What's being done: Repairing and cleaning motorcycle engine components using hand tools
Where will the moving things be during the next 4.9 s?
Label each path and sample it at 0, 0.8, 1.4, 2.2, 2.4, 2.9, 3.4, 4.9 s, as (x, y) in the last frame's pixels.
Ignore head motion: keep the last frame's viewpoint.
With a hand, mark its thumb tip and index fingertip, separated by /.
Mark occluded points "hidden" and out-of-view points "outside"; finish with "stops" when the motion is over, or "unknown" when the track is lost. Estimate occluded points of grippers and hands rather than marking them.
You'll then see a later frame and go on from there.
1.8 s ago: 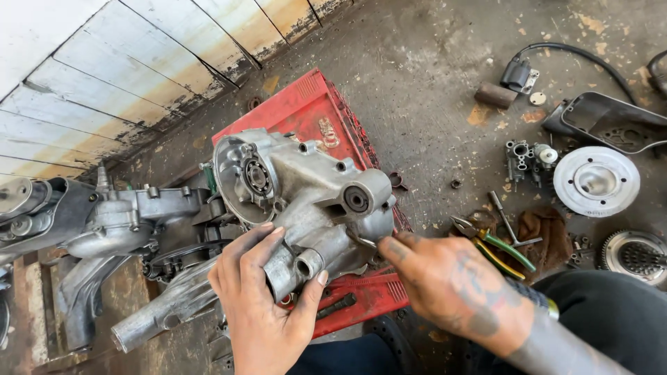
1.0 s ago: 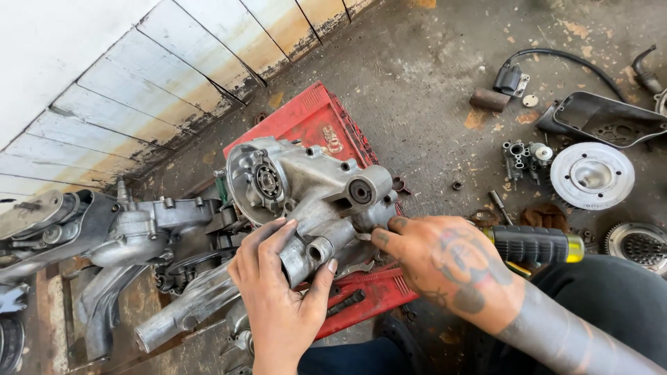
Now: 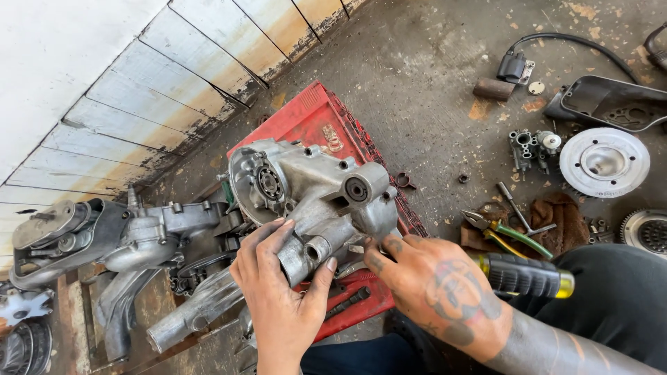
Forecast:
large screwdriver with black and yellow handle: (498, 272) (493, 285) hidden hidden hidden hidden hidden (475, 316)
left hand: (336, 264)/(293, 225) (336, 262)/(295, 224) (336, 263)/(294, 225) (337, 263)/(293, 224) (338, 263)/(294, 223) (339, 260)/(296, 223) (338, 261)/(294, 222) (391, 350)/(346, 308)
right hand: (390, 274)/(368, 247) (393, 262)/(384, 246) (381, 262)/(379, 250) (381, 271)/(374, 247) (382, 273)/(376, 246) (386, 270)/(373, 244) (389, 272)/(379, 253) (457, 256)/(448, 234)

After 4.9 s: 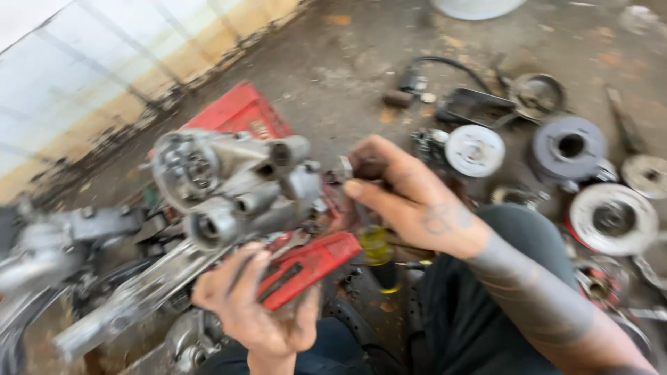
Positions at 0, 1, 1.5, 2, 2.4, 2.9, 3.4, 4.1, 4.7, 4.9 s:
large screwdriver with black and yellow handle: (372, 237) (487, 272) (480, 276) hidden hidden hidden hidden hidden hidden hidden
red-handled wire brush: hidden hidden hidden hidden (301, 238) (301, 238) (301, 238) (293, 253) (363, 217) (434, 135)
right hand: (353, 191)/(344, 173) (482, 288)/(487, 274) (484, 306)/(487, 284) (442, 294)/(443, 267) (406, 283)/(400, 267) (413, 262)/(411, 248) (415, 263)/(412, 253) (313, 251)/(307, 240) (407, 210)/(399, 202) (466, 185)/(434, 164)

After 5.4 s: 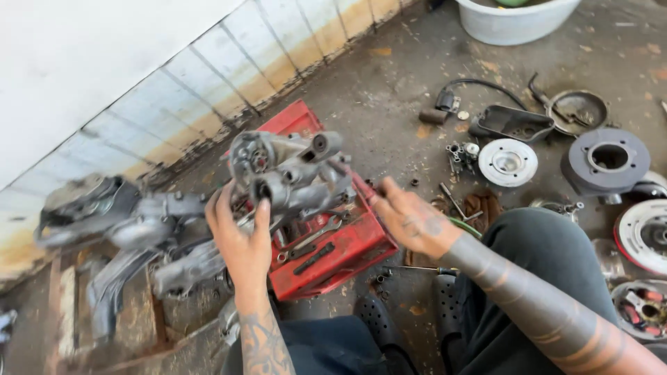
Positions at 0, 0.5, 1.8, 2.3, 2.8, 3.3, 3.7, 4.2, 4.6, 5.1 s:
red-handled wire brush: (365, 187) (340, 198) (350, 195) (352, 192) (371, 151) (376, 159) (365, 175) (374, 152) (360, 177) (361, 191)
left hand: (265, 202)/(235, 183) (299, 203)/(244, 181) stops
right hand: (372, 206)/(380, 182) (363, 219)/(347, 195) (388, 196)/(356, 186) (372, 204)/(355, 193) (380, 154)/(372, 147) (385, 158)/(380, 152) (372, 186)/(370, 181) (377, 171)/(376, 171) (366, 195)/(366, 178) (362, 206)/(364, 200)

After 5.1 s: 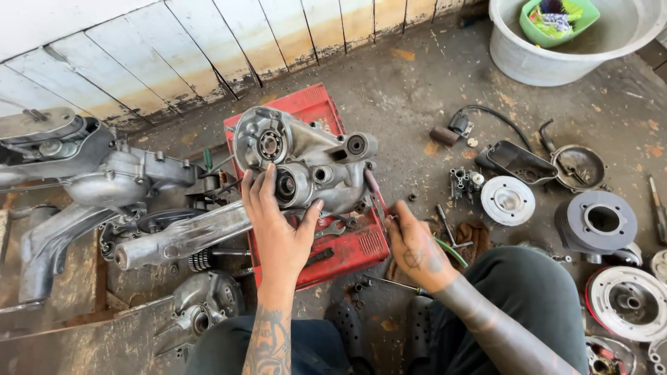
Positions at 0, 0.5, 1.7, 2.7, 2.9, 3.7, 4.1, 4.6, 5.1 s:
red-handled wire brush: (382, 204) (400, 208) (393, 203) (388, 214) (385, 214) (399, 199) (383, 216) (380, 217) (394, 214)
right hand: (383, 220)/(384, 214) (410, 213)/(407, 204) (400, 199)/(398, 190) (396, 213)/(398, 206) (396, 215)/(397, 210) (403, 200)/(402, 193) (390, 210)/(391, 202) (386, 214)/(388, 206) (400, 212)/(400, 202)

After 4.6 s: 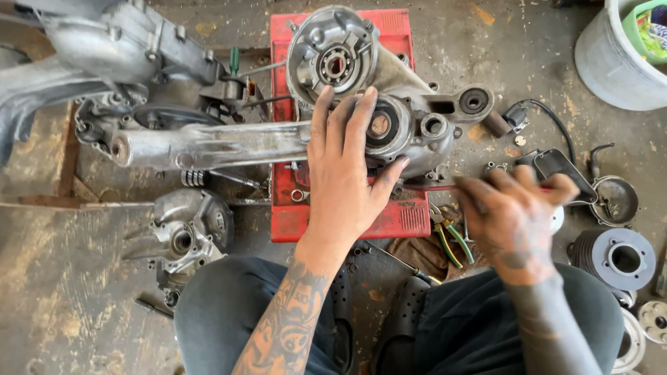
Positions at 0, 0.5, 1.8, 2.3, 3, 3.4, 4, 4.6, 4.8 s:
red-handled wire brush: (450, 187) (463, 188) (473, 176) (476, 173) (482, 190) (470, 183) (485, 164) (476, 167) (469, 153)
left hand: (404, 163)/(371, 95) (405, 163)/(372, 94) (407, 150)/(376, 82) (405, 148)/(373, 78) (408, 149)/(377, 79) (409, 149)/(377, 79) (409, 147)/(378, 78) (408, 151)/(376, 82) (407, 153)/(373, 86)
right hand: (459, 186)/(464, 177) (472, 188)/(474, 176) (489, 167)/(493, 163) (481, 177)/(487, 171) (492, 196)/(495, 199) (485, 181)/(487, 174) (485, 174)/(489, 180) (491, 169)/(489, 165) (470, 158)/(468, 155)

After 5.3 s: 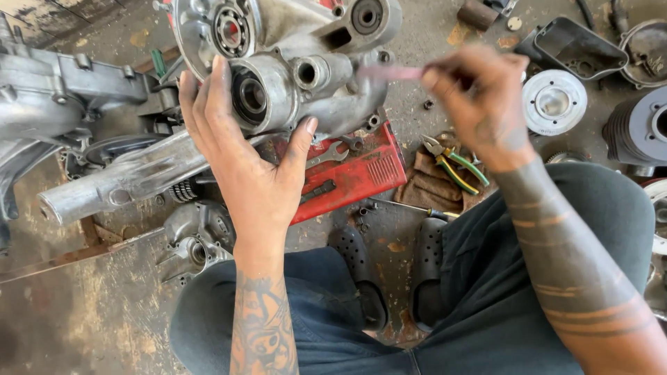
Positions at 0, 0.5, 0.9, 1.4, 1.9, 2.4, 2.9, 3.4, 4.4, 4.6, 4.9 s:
red-handled wire brush: (417, 74) (407, 81) (418, 66) (381, 112) (382, 100) (366, 115) (361, 102) (359, 117) (386, 102) (391, 87) (389, 89)
left hand: (319, 121)/(228, 67) (315, 121)/(222, 63) (312, 120)/(221, 61) (309, 120)/(218, 60) (302, 123)/(212, 63) (298, 124)/(207, 64) (295, 123)/(205, 61) (296, 125)/(202, 64) (304, 127)/(209, 65) (308, 125)/(210, 61) (311, 122)/(212, 59)
right hand: (414, 88)/(419, 85) (409, 90)/(409, 89) (424, 72)/(430, 76) (395, 129)/(400, 143) (393, 122)/(387, 134) (378, 135)/(376, 140) (373, 126)/(375, 127) (363, 133)/(363, 146) (400, 105)/(405, 117) (401, 103)/(401, 114) (403, 98)/(402, 103)

